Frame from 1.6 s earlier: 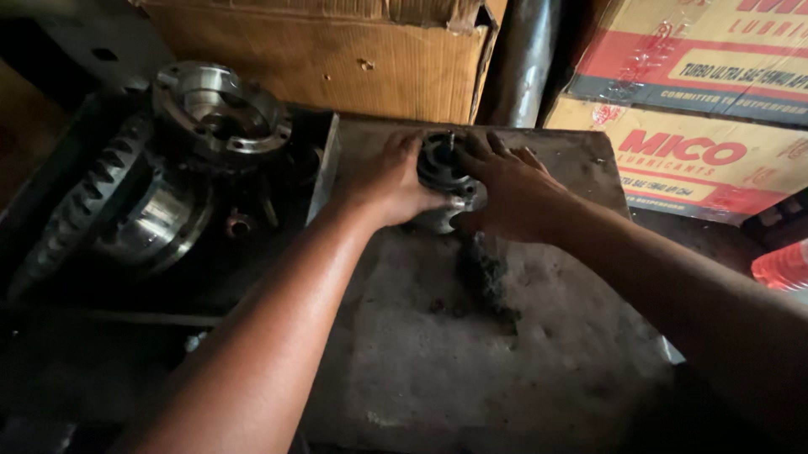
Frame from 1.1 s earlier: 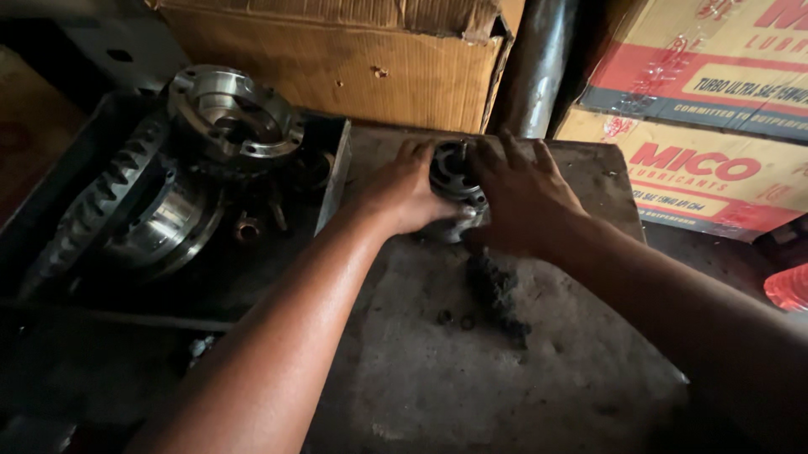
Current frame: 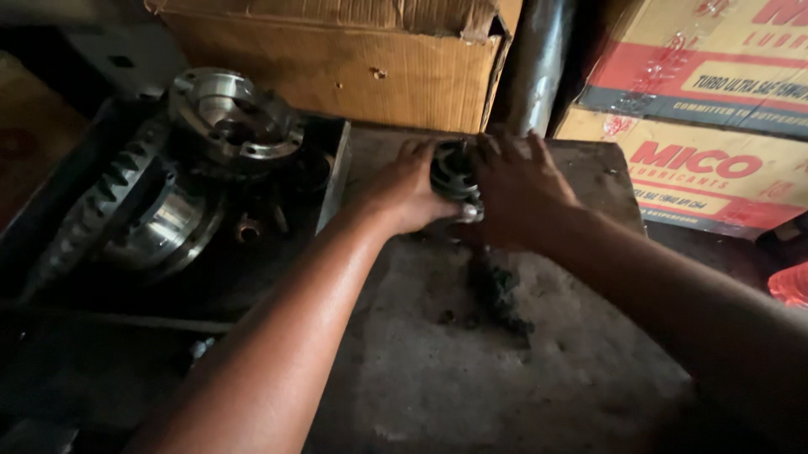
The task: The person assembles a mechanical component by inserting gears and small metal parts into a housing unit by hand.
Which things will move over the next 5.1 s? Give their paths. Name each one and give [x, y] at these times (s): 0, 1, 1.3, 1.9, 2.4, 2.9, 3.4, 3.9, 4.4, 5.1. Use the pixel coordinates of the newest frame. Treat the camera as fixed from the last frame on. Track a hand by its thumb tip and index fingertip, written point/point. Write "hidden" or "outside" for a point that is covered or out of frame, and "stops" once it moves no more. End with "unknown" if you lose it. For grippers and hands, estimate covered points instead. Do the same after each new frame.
right hand: [456, 244]/[474, 150] [457, 252]/[481, 150] [456, 251]/[483, 153] [455, 242]/[485, 146] [455, 247]/[470, 155] [463, 253]/[471, 159] [466, 249]/[477, 153] [474, 252]/[484, 162] [499, 236]/[482, 171] [493, 218]/[480, 165]

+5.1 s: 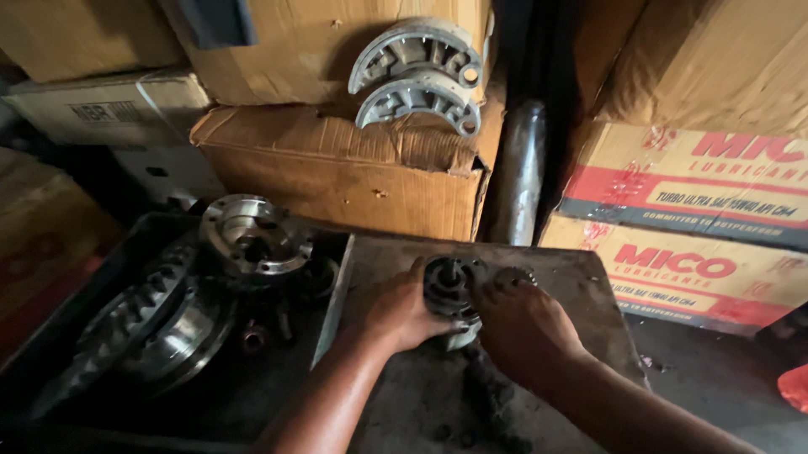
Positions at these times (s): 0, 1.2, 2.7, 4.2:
black greasy rag: [490, 397] [464, 242] [431, 241] [444, 247]
left hand: [459, 327]/[429, 257] [429, 189]/[460, 187] [428, 202]/[419, 238] [459, 220]/[435, 244]
right hand: [487, 327]/[472, 277] [459, 243]/[460, 223] [498, 262]/[489, 247] [531, 279]/[513, 245]

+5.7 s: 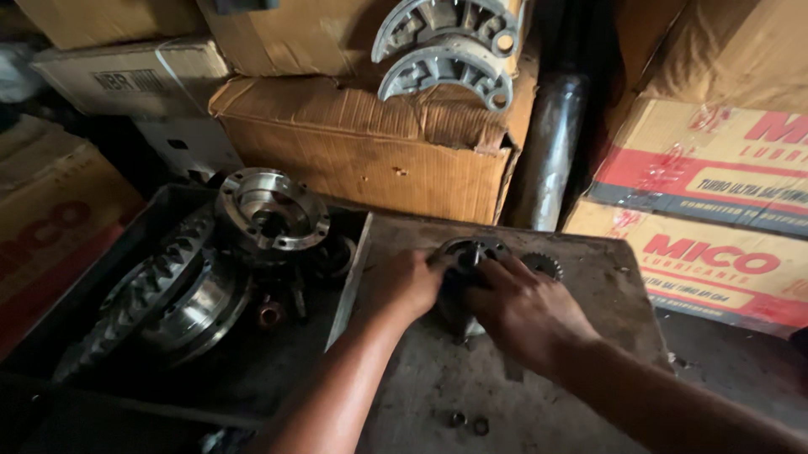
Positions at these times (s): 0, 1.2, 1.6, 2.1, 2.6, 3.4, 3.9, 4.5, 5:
metal pump housing with shaft: [466, 285] [472, 288] [476, 285] [483, 279] [482, 279] [484, 286] [492, 289] [488, 292] [481, 293]
black greasy rag: [462, 290] [464, 302] [474, 293] [508, 247] [513, 253] [519, 267] [576, 269] [558, 364] [523, 279]
left hand: [450, 261]/[435, 265] [453, 259]/[453, 271] [458, 257]/[452, 268] [490, 298]/[464, 248] [504, 288]/[453, 234] [498, 292]/[466, 247] [498, 294]/[455, 239] [493, 299]/[446, 246] [482, 305]/[454, 300]
right hand: [484, 316]/[460, 296] [491, 318]/[487, 305] [502, 300]/[487, 284] [513, 276]/[501, 261] [515, 257]/[511, 244] [514, 256]/[519, 249] [573, 252]/[570, 259] [557, 323]/[535, 282] [532, 273]/[521, 275]

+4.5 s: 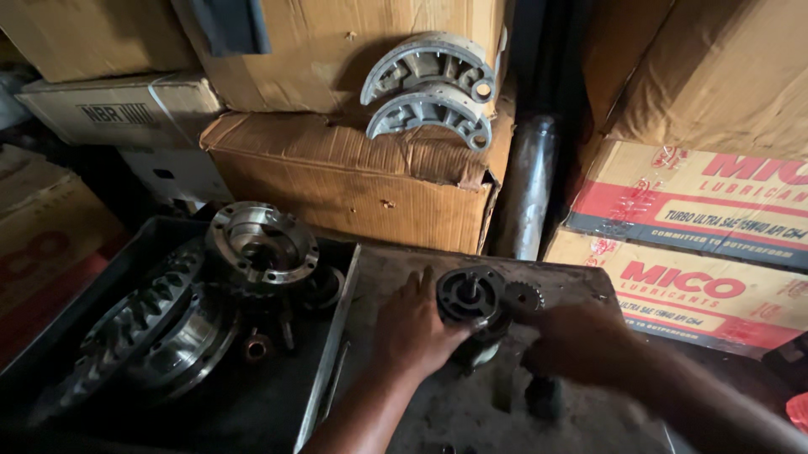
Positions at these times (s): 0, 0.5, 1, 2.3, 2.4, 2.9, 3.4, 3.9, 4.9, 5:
metal pump housing with shaft: [473, 315] [467, 316] [465, 332] [461, 321] [468, 321] [463, 319] [464, 316] [463, 332] [465, 351] [475, 367]
black greasy rag: [543, 385] [507, 301] [528, 298] [527, 300] [482, 264] [515, 303] [505, 296] [492, 289] [488, 301] [491, 275]
left hand: [479, 323]/[432, 271] [469, 328]/[441, 324] [465, 330]/[432, 270] [486, 332]/[434, 271] [484, 332]/[436, 275] [480, 336]/[428, 272] [480, 328]/[429, 268] [478, 320]/[433, 273] [464, 303]/[433, 254] [480, 277]/[457, 243]
right hand: [541, 344]/[518, 305] [516, 295]/[505, 298] [522, 291]/[519, 283] [517, 287]/[508, 276] [479, 261]/[477, 246] [516, 303]/[519, 305] [505, 293]/[503, 289] [495, 294]/[491, 278] [496, 286]/[493, 285] [506, 257]/[494, 260]

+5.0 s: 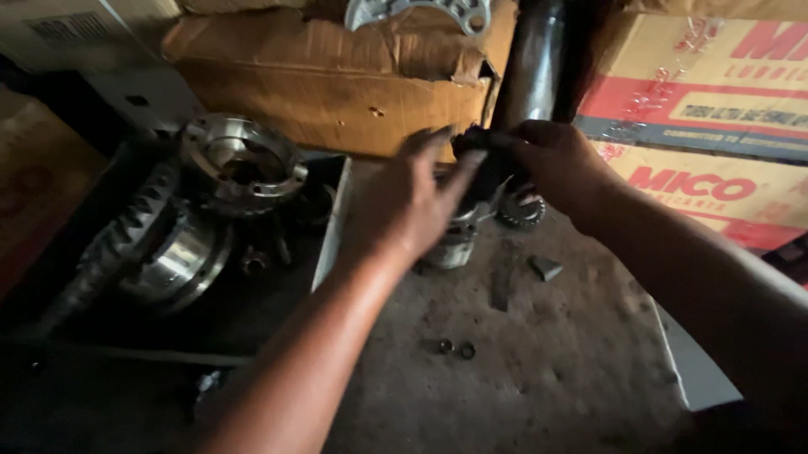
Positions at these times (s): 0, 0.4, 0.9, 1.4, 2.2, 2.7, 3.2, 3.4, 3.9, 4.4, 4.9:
metal pump housing with shaft: [452, 230] [452, 230] [452, 230] [452, 230] [452, 230] [452, 230] [452, 230] [452, 230] [452, 230] [452, 230] [447, 206]
black greasy rag: [482, 164] [413, 121] [429, 166] [444, 207] [455, 210] [454, 212] [451, 217] [500, 134] [473, 171] [469, 175] [504, 154]
left hand: [469, 162]/[445, 128] [420, 98]/[410, 107] [455, 164]/[428, 150] [454, 196]/[457, 190] [451, 172]/[448, 177] [453, 167]/[461, 169] [436, 158]/[437, 154] [437, 168]/[445, 170] [443, 176]/[448, 179] [443, 168]/[457, 170] [454, 205]/[451, 209]
right hand: [499, 142]/[486, 148] [472, 300]/[437, 300] [447, 297]/[436, 259] [461, 210]/[468, 186] [471, 195]/[466, 180] [470, 189]/[467, 174] [449, 209]/[436, 207] [504, 147]/[495, 122] [470, 180]/[475, 162] [464, 167]/[460, 147] [508, 155]/[515, 144]

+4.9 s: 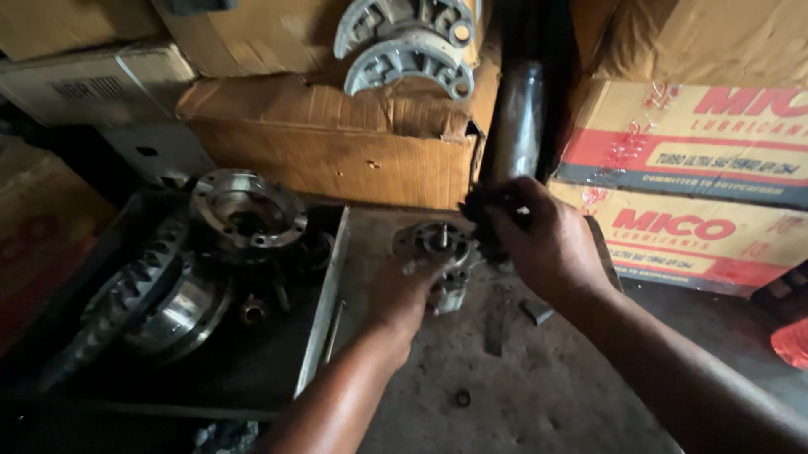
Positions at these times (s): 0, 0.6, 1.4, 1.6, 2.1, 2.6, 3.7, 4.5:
black greasy rag: [490, 218] [462, 256] [475, 251] [495, 340] [471, 383] [524, 393] stops
small shiny metal bushing: hidden hidden hidden [420, 241] [440, 243] [442, 251] [410, 213] [437, 230]
small dark ring washer: [462, 397] [462, 397] [462, 397] [462, 397] [462, 397] [462, 397] hidden [462, 198]
left hand: [449, 259]/[447, 261] [441, 252]/[453, 258] [437, 237]/[441, 236] [421, 222]/[427, 227] [437, 227]/[439, 240] [446, 229]/[444, 246] [433, 208]/[428, 205] [439, 229]/[436, 224]
right hand: [496, 214]/[503, 202] [455, 254]/[453, 238] [475, 238]/[467, 233] [483, 348]/[481, 350] [470, 390]/[466, 371] [485, 362]/[487, 348] [471, 254]/[464, 238] [458, 207]/[461, 198]

